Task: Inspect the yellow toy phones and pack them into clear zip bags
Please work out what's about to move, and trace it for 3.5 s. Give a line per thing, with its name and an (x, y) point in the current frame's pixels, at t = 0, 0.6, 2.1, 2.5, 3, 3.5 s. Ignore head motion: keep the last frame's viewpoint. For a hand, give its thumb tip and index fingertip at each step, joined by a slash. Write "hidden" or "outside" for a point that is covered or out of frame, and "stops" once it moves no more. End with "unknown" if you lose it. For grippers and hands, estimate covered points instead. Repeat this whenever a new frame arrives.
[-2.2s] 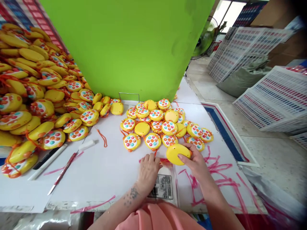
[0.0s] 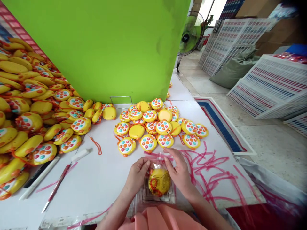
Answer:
yellow toy phone: (159, 181) (163, 185) (163, 179) (163, 181) (233, 113) hidden
clear plastic bag: (158, 178) (162, 182) (162, 178) (161, 179) (233, 113) hidden
left hand: (151, 161)/(154, 165) (157, 166)/(162, 165) (150, 166)/(153, 166) (148, 162)/(148, 172) (154, 173)/(156, 163) (156, 169)/(156, 169)
right hand: (167, 158)/(164, 149) (166, 157)/(163, 151) (176, 161)/(173, 158) (169, 161)/(171, 168) (208, 138)/(206, 133) (165, 151)/(164, 145)

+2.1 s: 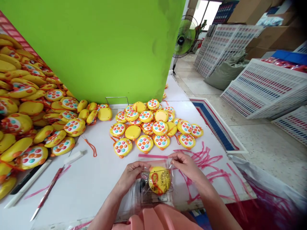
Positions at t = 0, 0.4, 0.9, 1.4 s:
yellow toy phone: (159, 180) (159, 181) (225, 113) hidden
clear plastic bag: (158, 178) (158, 180) (225, 113) hidden
left hand: (146, 167)/(149, 167) (144, 163)/(144, 173) (150, 174)/(152, 163) (153, 169)/(153, 170)
right hand: (172, 161)/(169, 158) (165, 162)/(167, 168) (202, 138)/(200, 133) (161, 152)/(160, 146)

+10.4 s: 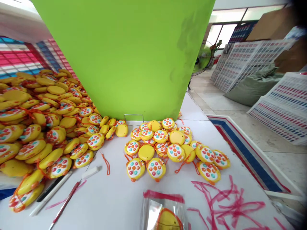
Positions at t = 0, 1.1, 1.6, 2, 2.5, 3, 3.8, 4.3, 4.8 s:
yellow toy phone: (169, 222) (169, 222) (169, 222) (169, 222) (169, 228) outside (169, 220) (167, 223) (170, 219)
clear plastic bag: (164, 213) (164, 213) (164, 213) (164, 213) (167, 229) outside (168, 221) stops

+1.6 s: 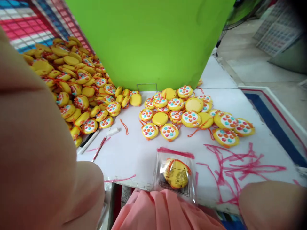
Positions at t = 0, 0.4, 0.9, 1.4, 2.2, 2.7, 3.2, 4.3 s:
yellow toy phone: (176, 173) (176, 173) (176, 176) (179, 179) (177, 171) (176, 172) (178, 170) (181, 172)
clear plastic bag: (175, 174) (175, 174) (175, 175) (177, 177) (177, 170) (176, 169) (177, 168) (181, 170)

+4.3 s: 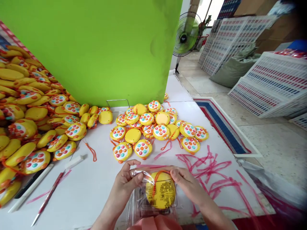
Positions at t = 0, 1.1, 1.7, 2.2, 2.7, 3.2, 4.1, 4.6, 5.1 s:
yellow toy phone: (160, 190) (190, 152) hidden hidden hidden hidden hidden hidden hidden
clear plastic bag: (159, 188) (190, 152) hidden hidden hidden hidden hidden hidden hidden
yellow toy phone: (188, 130) (188, 130) (187, 128) (159, 162) (155, 178) (156, 204) (153, 199) (155, 194) (156, 194)
clear plastic bag: hidden (154, 190) (155, 191) (156, 192) (156, 196) (156, 196) (153, 197) (156, 190) (156, 189)
left hand: (144, 173)/(140, 166) (149, 175)/(151, 170) (152, 178)/(153, 177) (153, 178)/(155, 177) (153, 179)/(155, 177) (154, 178)/(156, 180) (149, 179)/(153, 179) (147, 173)/(149, 173) (147, 175)/(149, 174)
right hand: (170, 170)/(159, 175) (208, 151)/(199, 148) (186, 132)/(187, 120) (164, 166)/(158, 155) (155, 159)/(149, 158) (164, 164)/(159, 158) (147, 174)/(138, 166) (212, 149)/(216, 148) (206, 147)/(206, 142)

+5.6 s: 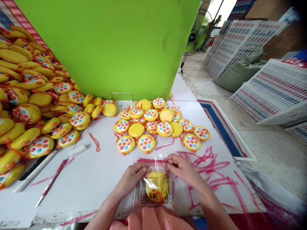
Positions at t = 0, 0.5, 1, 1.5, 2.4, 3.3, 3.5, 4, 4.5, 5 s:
yellow toy phone: (157, 187) (159, 185) (175, 176) (224, 133) hidden hidden hidden hidden hidden hidden
clear plastic bag: (156, 181) (159, 185) (175, 176) (224, 133) hidden hidden hidden hidden hidden hidden
yellow toy phone: (192, 142) (192, 142) (192, 142) (191, 142) (177, 154) (156, 171) (157, 171) (156, 171) (157, 186) (160, 181)
clear plastic bag: hidden hidden (154, 186) (157, 184) (157, 185) (158, 188) (159, 186) (157, 183) (158, 181) (160, 176)
left hand: (149, 168)/(152, 166) (145, 174)/(147, 179) (150, 167)/(148, 174) (153, 170)/(154, 169) (155, 168)/(154, 163) (153, 169)/(157, 168) (153, 169)/(156, 169) (154, 167)/(157, 169) (148, 167)/(143, 155) (154, 163)/(152, 166)
right hand: (169, 164)/(165, 162) (179, 160)/(177, 163) (190, 167)/(191, 172) (189, 145)/(193, 135) (178, 161)/(177, 149) (158, 157)/(153, 158) (168, 156)/(164, 152) (165, 160)/(161, 152) (174, 161)/(170, 151) (178, 156)/(176, 146)

